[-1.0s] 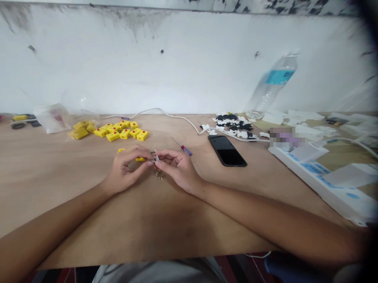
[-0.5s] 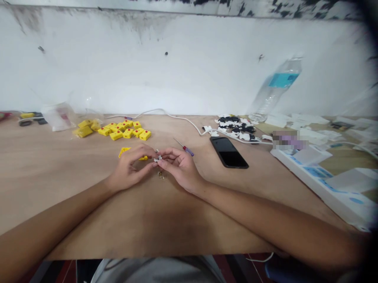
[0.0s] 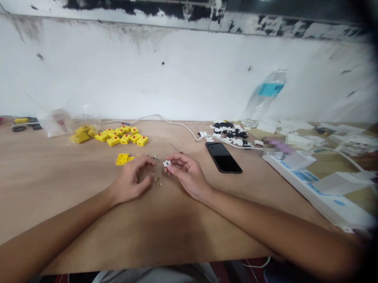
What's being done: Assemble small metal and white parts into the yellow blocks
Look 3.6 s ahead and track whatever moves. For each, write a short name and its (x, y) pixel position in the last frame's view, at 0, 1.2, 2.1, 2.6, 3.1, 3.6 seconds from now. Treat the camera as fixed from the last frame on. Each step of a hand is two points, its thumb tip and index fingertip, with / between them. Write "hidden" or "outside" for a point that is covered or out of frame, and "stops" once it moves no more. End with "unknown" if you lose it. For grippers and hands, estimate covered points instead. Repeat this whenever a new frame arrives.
small white plastic part: (167, 164) (166, 156) (162, 164) (162, 163) (161, 165) (158, 167)
small brass metal part: (158, 182) (152, 164) (152, 167) (156, 164) stops
left hand: (153, 172)/(156, 165) (156, 169)/(150, 161) (156, 173)/(148, 168) (156, 171)/(152, 163) (156, 172)/(151, 161) (157, 174)/(155, 162)
right hand: (167, 164)/(167, 159) (166, 159)/(169, 157) (165, 166)/(166, 162) (165, 164)/(166, 162) (163, 167)/(165, 164) (160, 171)/(160, 166)

